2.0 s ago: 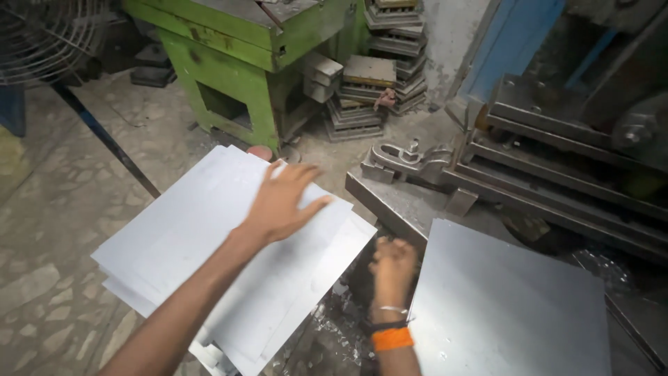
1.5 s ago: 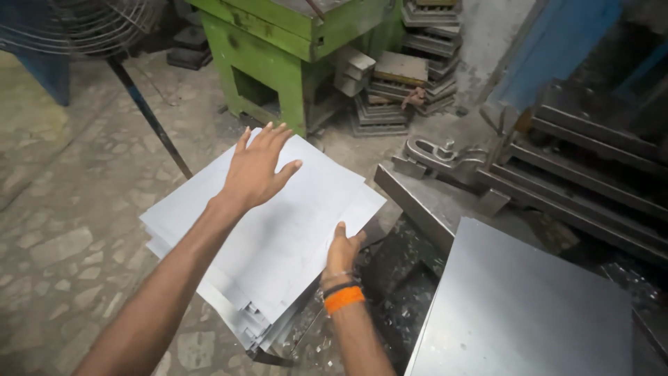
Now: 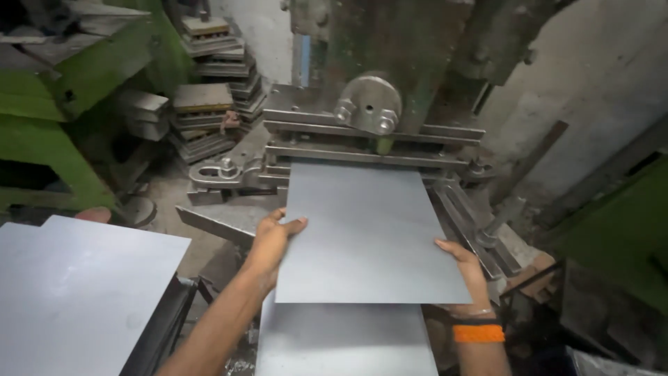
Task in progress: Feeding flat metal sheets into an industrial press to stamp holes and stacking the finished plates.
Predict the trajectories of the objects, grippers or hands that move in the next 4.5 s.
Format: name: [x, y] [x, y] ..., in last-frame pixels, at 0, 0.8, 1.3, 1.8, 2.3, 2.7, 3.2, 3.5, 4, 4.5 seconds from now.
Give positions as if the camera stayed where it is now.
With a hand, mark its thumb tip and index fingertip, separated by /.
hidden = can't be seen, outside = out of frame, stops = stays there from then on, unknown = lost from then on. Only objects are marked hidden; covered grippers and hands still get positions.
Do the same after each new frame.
flat grey metal sheet: [365, 232] [368, 235] [365, 236] [365, 238] [354, 274] [357, 310] [371, 229] [369, 225] stops
left hand: [302, 224]/[299, 212] [306, 221]/[302, 215] [301, 221]/[295, 214] [300, 220]/[295, 212] [284, 255]/[299, 251] [293, 309]/[303, 284] [317, 209]/[318, 210] [316, 202]/[315, 203] [313, 198]/[312, 202] [310, 198]/[310, 202]
right hand: [441, 259]/[435, 246] [454, 240]/[446, 239] [447, 254]/[439, 244] [447, 247]/[437, 243] [420, 275]/[418, 251] [351, 285]/[363, 222] [446, 249]/[440, 245] [451, 244]/[442, 237] [442, 242]/[433, 238] [441, 238]/[432, 234]

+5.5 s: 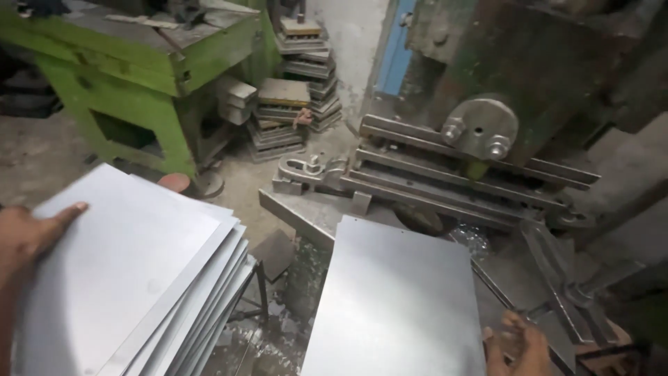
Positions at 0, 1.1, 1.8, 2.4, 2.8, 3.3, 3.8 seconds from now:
flat grey metal sheet: [115, 266] [457, 262] [454, 261] [450, 266] [452, 267] [406, 317] [432, 303]
left hand: [80, 204]/[37, 227] [398, 233]/[387, 218] [401, 230]/[393, 218] [397, 228]/[373, 217] [397, 229]/[376, 220] [334, 266]/[371, 263] [385, 291]/[359, 276]
right hand: [487, 336]/[508, 319] [530, 285]/[515, 279] [523, 288]/[520, 270] [526, 305]/[519, 274] [526, 291]/[520, 274] [462, 294]/[461, 267] [487, 328]/[514, 297]

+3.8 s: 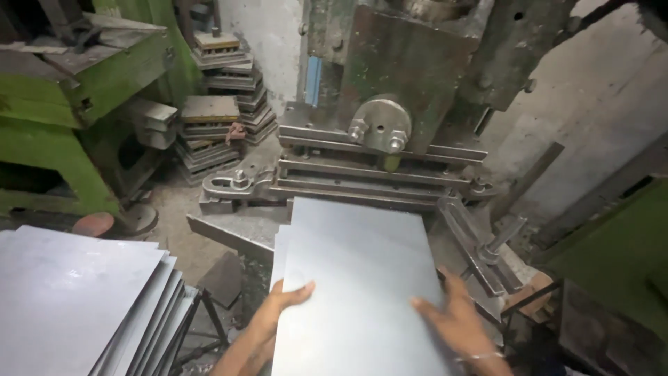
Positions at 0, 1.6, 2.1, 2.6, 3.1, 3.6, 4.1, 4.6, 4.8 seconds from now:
flat grey metal sheet: [360, 292] [374, 254] [390, 263] [345, 286] stops
left hand: [313, 291]/[293, 281] [320, 230]/[320, 228] [323, 253]/[320, 239] [55, 233]/outside [100, 250]/[64, 230] [96, 243]/[59, 231] [169, 257]/[167, 251] [166, 253]/[167, 255] [164, 252]/[167, 253]
right hand: [413, 304]/[434, 270] [452, 270]/[443, 264] [468, 289]/[472, 280] [288, 331]/[288, 302] [155, 352]/[151, 334] [155, 342]/[154, 326] [106, 362]/[112, 358] [115, 355]/[123, 352] [111, 359]/[120, 352]

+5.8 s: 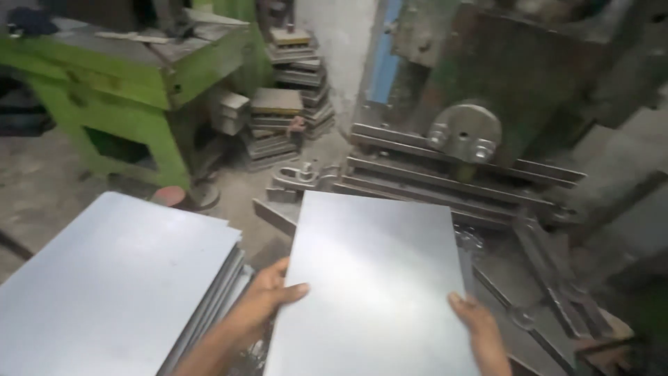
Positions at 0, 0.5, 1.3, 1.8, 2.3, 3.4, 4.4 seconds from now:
flat grey metal sheet: [376, 287] [436, 257] [442, 260] [439, 267] [402, 345] [449, 263] [448, 267]
left hand: [307, 295]/[310, 265] [382, 232]/[378, 222] [391, 230]/[384, 222] [380, 231]/[362, 238] [327, 319]/[339, 295] [393, 235]/[382, 225] [399, 234]/[396, 231]
right hand: [457, 305]/[449, 298] [509, 297]/[501, 276] [515, 298]/[507, 270] [509, 278]/[501, 278] [405, 299]/[406, 237] [530, 289]/[526, 276] [530, 310]/[514, 284]

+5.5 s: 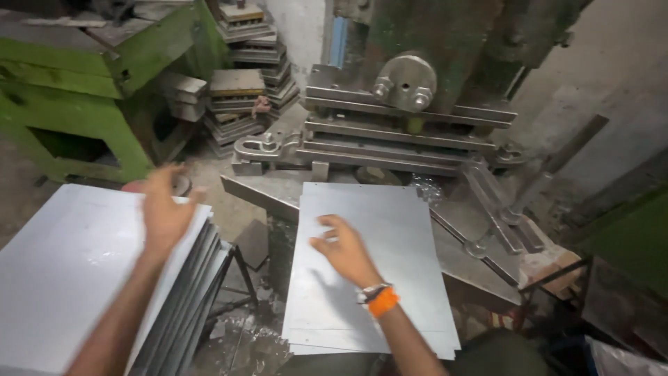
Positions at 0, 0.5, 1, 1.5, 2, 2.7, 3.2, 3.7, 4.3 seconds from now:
flat grey metal sheet: [94, 266] [142, 277] [358, 243] [393, 210] [397, 206] [396, 207] [398, 206] [359, 270] [390, 225]
left hand: [203, 194]/[182, 170] [174, 241]/[131, 236] [298, 231]/[299, 207] [344, 185]/[338, 175] [350, 184]/[346, 175] [351, 183]/[346, 172] [353, 178]/[343, 177] [297, 220]/[336, 221] [309, 239]/[321, 214]
right hand: [310, 242]/[321, 219] [204, 269]/[215, 256] [426, 251]/[420, 227] [463, 213]/[458, 209] [463, 207]/[456, 204] [465, 204]/[457, 207] [462, 202]/[460, 198] [404, 225]/[402, 199] [458, 233]/[475, 226]

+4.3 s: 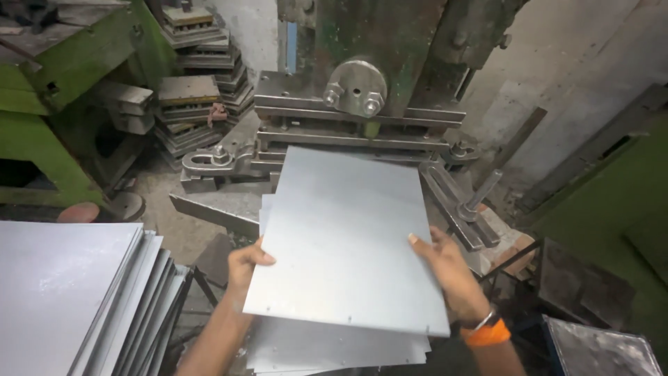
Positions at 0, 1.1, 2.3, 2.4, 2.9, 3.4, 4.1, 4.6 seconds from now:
flat grey metal sheet: [350, 238] [360, 218] [310, 287] stops
flat grey metal sheet: [52, 290] [52, 290] [52, 290] [52, 290] [35, 351] [264, 264] [343, 216] [343, 215]
left hand: [266, 263]/[281, 232] [302, 209]/[299, 204] [218, 232]/[200, 216] [175, 230]/[155, 213] [121, 301]/[59, 288] [206, 269]/[204, 243] [289, 203]/[289, 198] [288, 205]/[288, 199]
right hand: [415, 241]/[432, 231] [429, 209]/[423, 206] [403, 247]/[412, 229] [363, 249]/[367, 233] [138, 321]/[149, 320] [347, 245]/[363, 242] [421, 215]/[417, 211] [421, 209]/[417, 207]

